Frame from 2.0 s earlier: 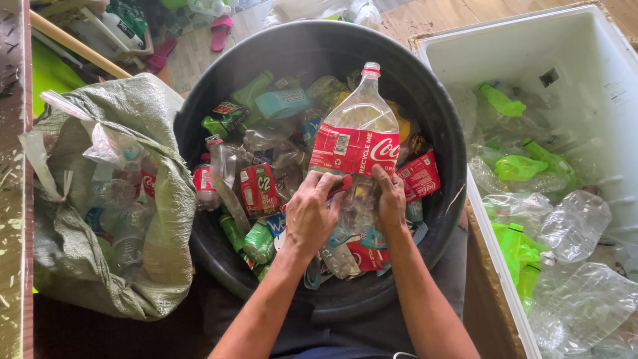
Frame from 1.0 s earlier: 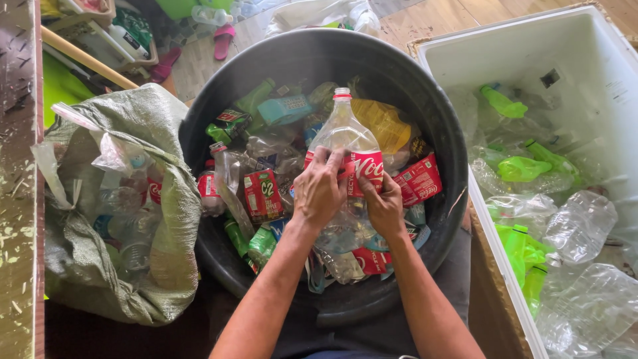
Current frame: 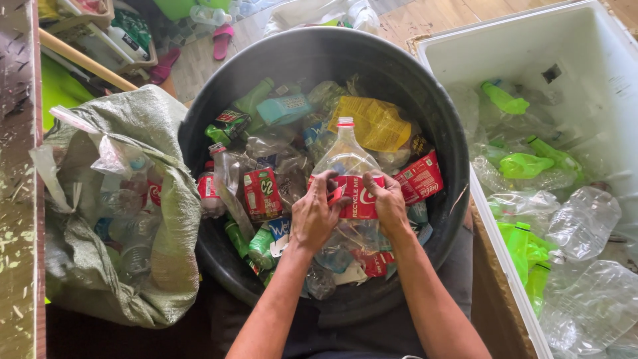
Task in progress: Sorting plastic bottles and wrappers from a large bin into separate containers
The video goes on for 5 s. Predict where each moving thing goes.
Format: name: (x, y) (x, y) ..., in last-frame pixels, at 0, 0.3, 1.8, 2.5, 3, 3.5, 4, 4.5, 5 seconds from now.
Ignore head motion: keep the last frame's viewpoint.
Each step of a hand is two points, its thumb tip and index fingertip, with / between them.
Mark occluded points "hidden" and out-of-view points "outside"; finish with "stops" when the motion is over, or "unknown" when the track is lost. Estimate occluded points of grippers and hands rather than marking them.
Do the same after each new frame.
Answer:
large clear plastic bottle: (347, 199) (351, 198) (346, 175) (345, 174) (345, 177) (347, 173) (349, 183) stops
red Coca-Cola label: (349, 196) (355, 195) (345, 166) (345, 167) (344, 168) (346, 165) (347, 178) stops
red utility knife: (336, 195) (333, 188) (338, 200) (335, 194) (332, 199) (317, 192) hidden hidden hidden
left hand: (353, 199)/(335, 173) (351, 197)/(341, 171) (335, 210)/(334, 184) (331, 207)/(329, 180) (333, 212)/(325, 196) (318, 205)/(318, 176) (341, 192)/(344, 182) (346, 190)/(350, 182) (345, 183)/(350, 181)
right hand: (366, 171)/(364, 181) (371, 171)/(367, 179) (363, 186)/(366, 174) (361, 186)/(364, 173) (358, 187)/(362, 173) (370, 169)/(369, 159) (370, 168)/(377, 158) (381, 165)/(369, 172) (382, 165)/(372, 174)

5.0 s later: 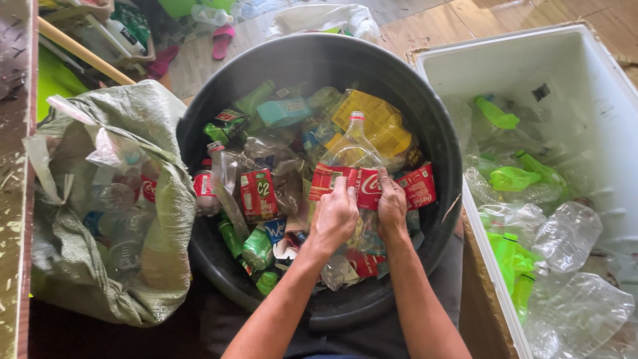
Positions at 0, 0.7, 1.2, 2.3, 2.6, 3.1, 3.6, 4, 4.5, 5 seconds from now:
red utility knife: hidden hidden hidden (358, 204) (356, 209) (354, 221) (350, 230) (354, 221) (351, 215) (348, 217)
left hand: (348, 187)/(352, 185) (355, 187)/(351, 191) (357, 193)/(352, 198) (355, 214)/(351, 220) (355, 220)/(350, 226) (352, 233)/(348, 237) (349, 241)/(344, 246) (348, 236)/(341, 218) (348, 228)/(342, 211) (341, 231)/(340, 214)
right hand: (384, 171)/(373, 179) (382, 169)/(368, 182) (384, 171)/(370, 182) (387, 174)/(373, 182) (387, 174)/(373, 183) (388, 176)/(374, 186) (388, 177)/(375, 186) (394, 176)/(379, 182) (389, 177)/(374, 185) (361, 201)/(372, 179)

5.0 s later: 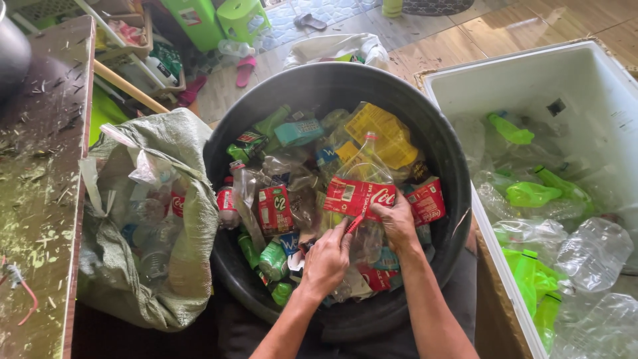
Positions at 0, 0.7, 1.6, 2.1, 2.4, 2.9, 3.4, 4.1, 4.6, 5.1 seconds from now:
large clear plastic bottle: (363, 203) (359, 206) (359, 209) (353, 208) (349, 208) (351, 207) (352, 207) (348, 207) (350, 206) (354, 206)
red utility knife: (355, 222) (360, 209) (350, 201) (351, 200) (346, 196) (335, 195) (345, 191) (337, 188) (344, 190) (343, 187)
left hand: (348, 235)/(348, 219) (359, 219)/(352, 213) (351, 211)/(347, 207) (351, 208)/(342, 208) (346, 207)/(338, 210) (352, 207)/(336, 202) (346, 200)/(335, 199) (339, 193)/(333, 199) (347, 193)/(338, 197) (340, 195)/(335, 201)
right hand: (369, 208)/(380, 186) (364, 205)/(377, 192) (369, 198)/(371, 201) (351, 209)/(357, 211) (352, 209)/(353, 215) (351, 203)/(350, 214) (362, 202)/(359, 210) (354, 198)/(351, 207) (363, 194)/(358, 206) (362, 195)/(358, 208)

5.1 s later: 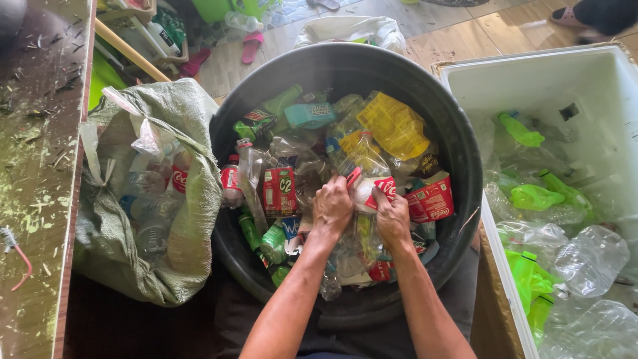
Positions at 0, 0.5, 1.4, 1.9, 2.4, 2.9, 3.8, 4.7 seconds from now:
large clear plastic bottle: (364, 199) (369, 202) (363, 211) (365, 214) (376, 210) (376, 202) (372, 201) (383, 207)
red utility knife: (353, 178) (324, 171) (311, 171) (323, 182) (325, 192) (321, 190) (314, 188) (332, 193)
left hand: (349, 187)/(344, 192) (331, 173)/(332, 187) (320, 169)/(316, 173) (346, 189)/(343, 193) (338, 190)/(344, 204) (343, 187)/(341, 185) (336, 183)/(332, 179) (356, 195)/(344, 181)
right hand: (375, 189)/(370, 202) (396, 186)/(392, 194) (399, 185)/(407, 182) (401, 183)/(404, 180) (384, 198)/(381, 188) (359, 211)/(358, 186) (364, 234)/(358, 211) (365, 241)/(355, 206)

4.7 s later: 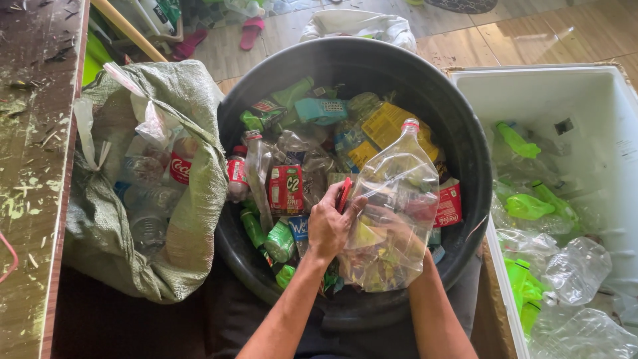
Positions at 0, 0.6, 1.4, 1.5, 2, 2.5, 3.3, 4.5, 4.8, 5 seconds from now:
large clear plastic bottle: (391, 211) (380, 207) (359, 211) (362, 208) (394, 227) (432, 231) (514, 262) (573, 347) outside outside
red utility knife: (344, 194) (330, 193) (308, 198) (310, 198) (354, 207) (384, 213) (476, 236) (539, 335) (552, 322) (546, 300)
left hand: (371, 199)/(356, 183) (351, 194)/(345, 188) (325, 195)/(322, 191) (326, 193)/(326, 190) (383, 215)/(375, 214) (403, 219)/(398, 222) (496, 247)/(484, 225) (538, 350)/(531, 335) (549, 336)/(539, 323) (548, 317)/(542, 301)
right hand: (367, 244)/(358, 208) (369, 194)/(366, 204) (408, 196)/(402, 188) (415, 210)/(404, 196) (416, 246)/(416, 241) (454, 255)/(451, 247) (534, 282)/(527, 278) outside (561, 335)/(564, 323) (543, 310)/(541, 299)

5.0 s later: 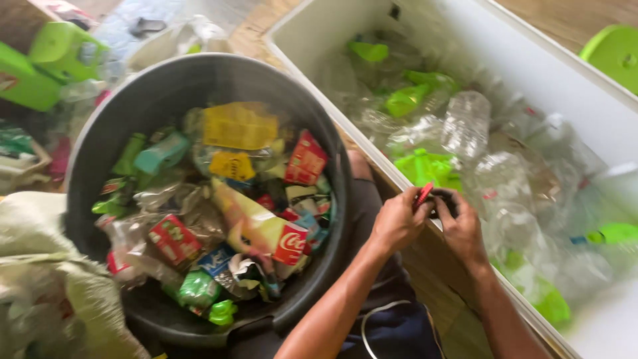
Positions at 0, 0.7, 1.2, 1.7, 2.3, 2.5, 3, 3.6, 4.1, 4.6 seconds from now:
red Coca-Cola label: (261, 225) (261, 225) (276, 263) (258, 274) (247, 253) (254, 252) (265, 251) (267, 254) (253, 242) (238, 237)
red utility knife: (424, 193) (273, 206) (230, 236) (208, 245) (184, 256) (220, 240) (229, 243) (230, 229) (284, 235) (246, 207)
small brown-labelled coffee bottle: hidden hidden hidden hidden hidden (249, 221) (262, 189) (255, 193) (295, 187) (285, 194)
left hand: (429, 208)/(426, 195) (282, 209)/(281, 200) (238, 234)/(242, 227) (216, 243)/(218, 235) (196, 251)/(194, 249) (226, 240)/(231, 232) (238, 239)/(239, 234) (238, 233)/(234, 214) (291, 238)/(276, 213) (249, 210)/(253, 200)
right hand: (435, 200)/(431, 191) (287, 206)/(282, 184) (263, 190)/(258, 169) (290, 242)/(269, 222) (249, 238)/(247, 209) (241, 237)/(238, 212) (262, 182)/(273, 159) (262, 182)/(273, 156) (296, 171)/(294, 172) (294, 157)/(274, 174)

